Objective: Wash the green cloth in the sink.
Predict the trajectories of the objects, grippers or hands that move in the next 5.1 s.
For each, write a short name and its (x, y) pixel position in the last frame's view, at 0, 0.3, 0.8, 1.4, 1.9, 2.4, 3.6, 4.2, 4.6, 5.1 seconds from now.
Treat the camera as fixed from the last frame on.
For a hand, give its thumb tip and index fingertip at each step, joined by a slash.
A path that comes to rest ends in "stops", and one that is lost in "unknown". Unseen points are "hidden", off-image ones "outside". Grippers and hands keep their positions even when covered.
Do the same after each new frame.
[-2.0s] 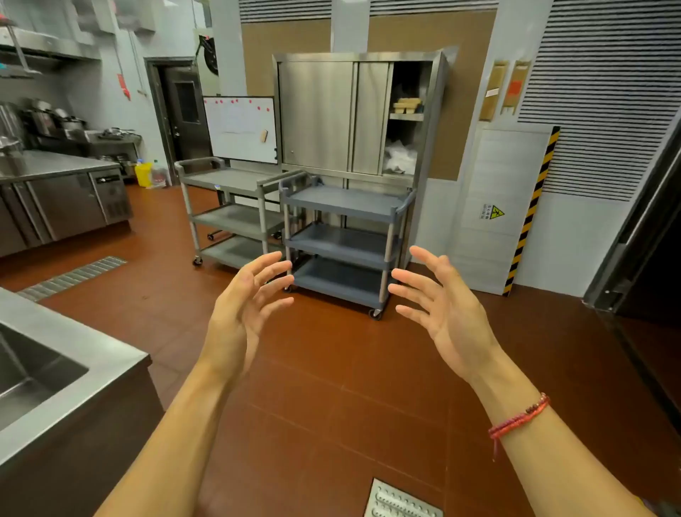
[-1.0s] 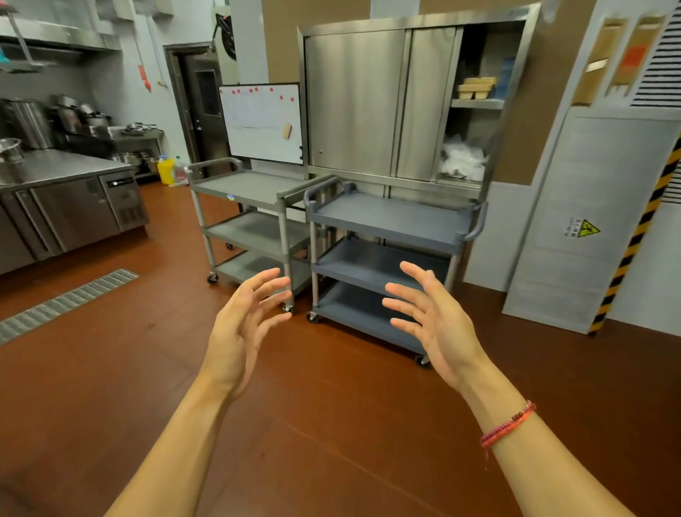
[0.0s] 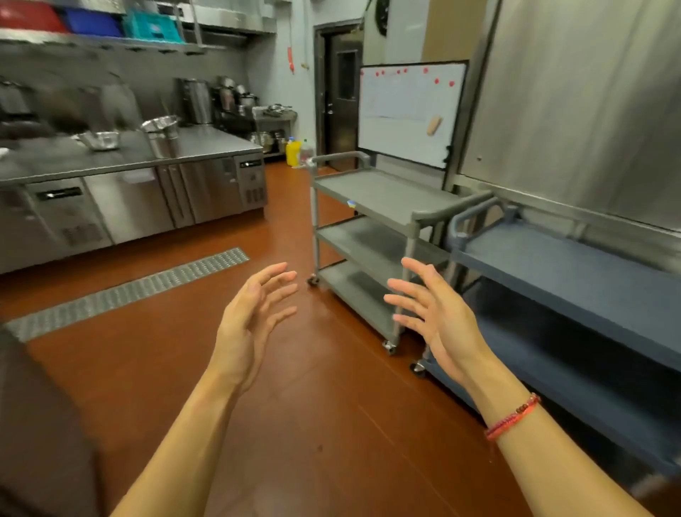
left hand: (270, 281)/(288, 267) (180, 259)/(192, 255) outside outside unknown
right hand: (425, 268)/(402, 257) (306, 231)/(287, 231) (101, 271)/(70, 287) outside outside unknown

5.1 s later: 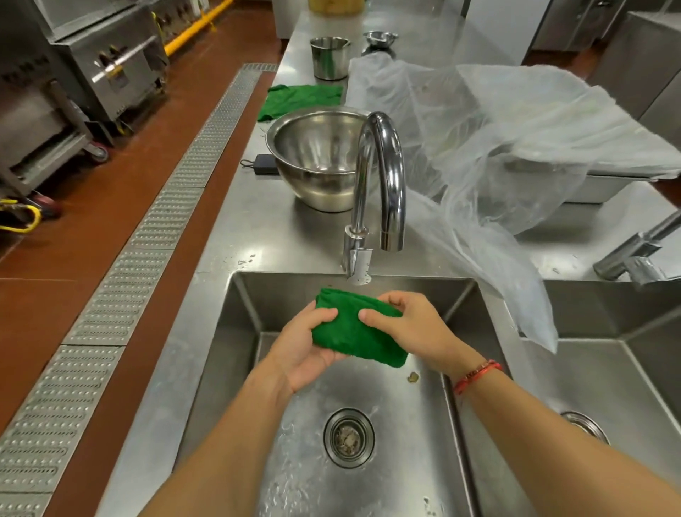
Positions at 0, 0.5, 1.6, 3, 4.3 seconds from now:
small folded green cloth: (359, 328) (366, 335) (368, 339) (386, 357) (361, 365)
left hand: (340, 315)/(351, 302) (351, 322)/(363, 310) (352, 327)/(365, 316) (341, 329)/(348, 339) (346, 324)/(371, 339)
right hand: (358, 313)/(366, 312) (370, 250)/(367, 254) (391, 304)/(373, 333) (386, 316)/(385, 344) (364, 313)/(354, 336)

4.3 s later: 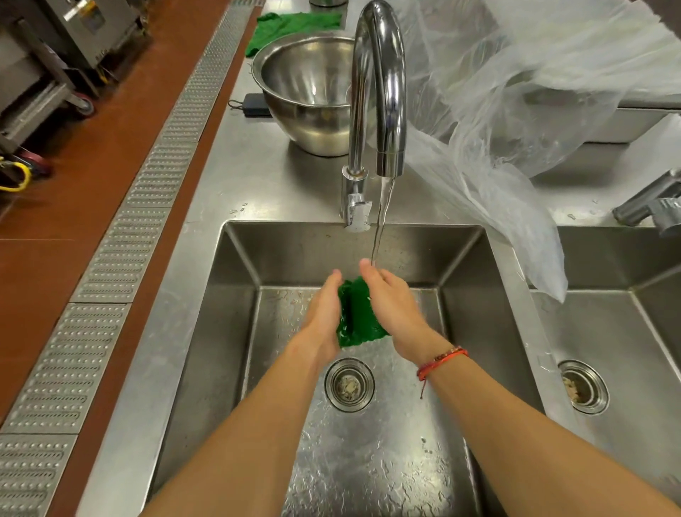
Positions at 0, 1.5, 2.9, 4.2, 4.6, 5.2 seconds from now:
small folded green cloth: (359, 313) (362, 319) (363, 313) (381, 334) (373, 338) (372, 345)
left hand: (343, 272)/(369, 287) (345, 288)/(352, 293) (356, 279)/(367, 288) (348, 287)/(393, 317) (376, 320)/(378, 319) (387, 325)/(395, 310)
right hand: (362, 259)/(352, 284) (376, 273)/(366, 295) (367, 226)/(360, 239) (350, 333)/(349, 324) (357, 366)/(340, 333) (370, 369)/(334, 351)

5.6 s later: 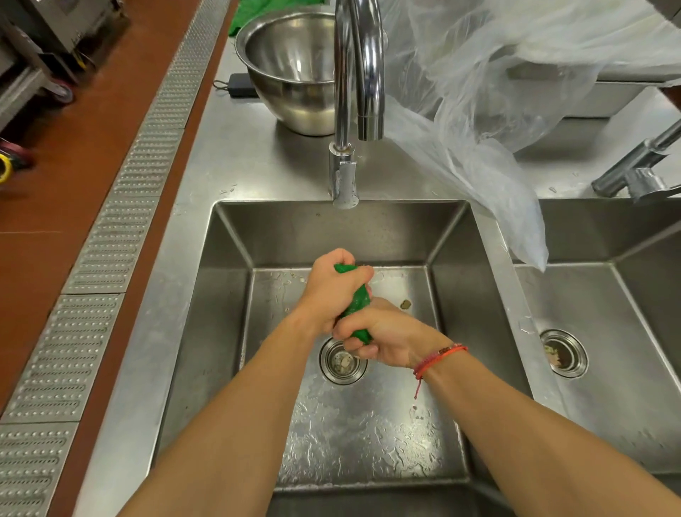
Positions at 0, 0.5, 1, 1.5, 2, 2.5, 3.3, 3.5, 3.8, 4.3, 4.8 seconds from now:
small folded green cloth: (356, 303) (355, 320) (384, 292) (365, 313) (352, 324) (351, 294) (371, 304) (392, 289) (374, 283) (396, 316) (420, 315)
left hand: (368, 274)/(349, 274) (345, 277)/(356, 275) (359, 289)/(398, 254) (362, 322)/(359, 299) (339, 364)/(339, 342) (353, 327)/(351, 302) (349, 263)/(355, 267) (362, 276)/(364, 285) (348, 282)/(350, 271) (344, 271)/(370, 259) (366, 275)/(382, 261)
right hand: (337, 342)/(339, 324) (359, 323)/(359, 314) (384, 331)/(369, 326) (362, 349)/(373, 340) (359, 324)/(359, 313) (371, 309)/(366, 277) (370, 310)/(376, 294) (380, 293)/(395, 278) (423, 283)/(437, 279) (416, 334)/(384, 301) (439, 343)/(405, 304)

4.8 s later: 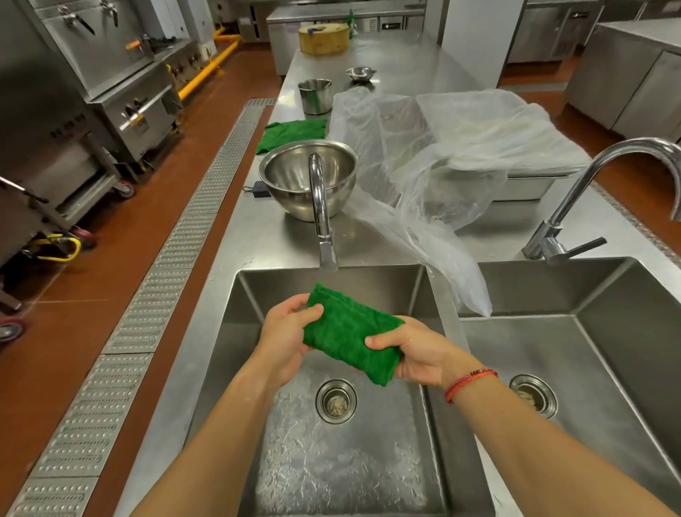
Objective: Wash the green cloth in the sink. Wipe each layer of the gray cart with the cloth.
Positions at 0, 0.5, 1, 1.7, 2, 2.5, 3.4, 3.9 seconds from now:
small folded green cloth: (353, 333) (381, 337) (397, 374) hidden hidden hidden hidden hidden
left hand: (321, 309)/(330, 301) (358, 313)/(365, 309) (384, 328)/(400, 325) unknown
right hand: (363, 349)/(346, 327) (386, 342)/(377, 324) (399, 343)/(392, 339) unknown

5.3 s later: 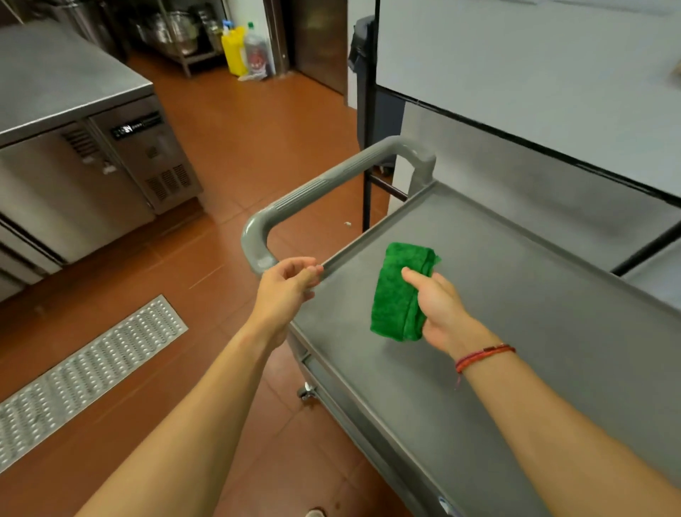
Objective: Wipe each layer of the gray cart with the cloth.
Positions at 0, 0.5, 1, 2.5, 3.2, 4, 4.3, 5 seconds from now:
small folded green cloth: (402, 291) (325, 324) (334, 316) (356, 307) (409, 259) (402, 251) (470, 224) (454, 245)
left hand: (319, 268)/(318, 263) (315, 253)/(320, 249) (345, 246)/(345, 240) (342, 263)/(342, 242) (391, 273)/(389, 244) stops
right hand: (401, 271)/(392, 267) (340, 316)/(337, 298) (322, 318)/(320, 298) (345, 311)/(340, 290) (407, 266)/(403, 251) (401, 257)/(397, 241) (476, 224)/(478, 209) (463, 249)/(458, 233)

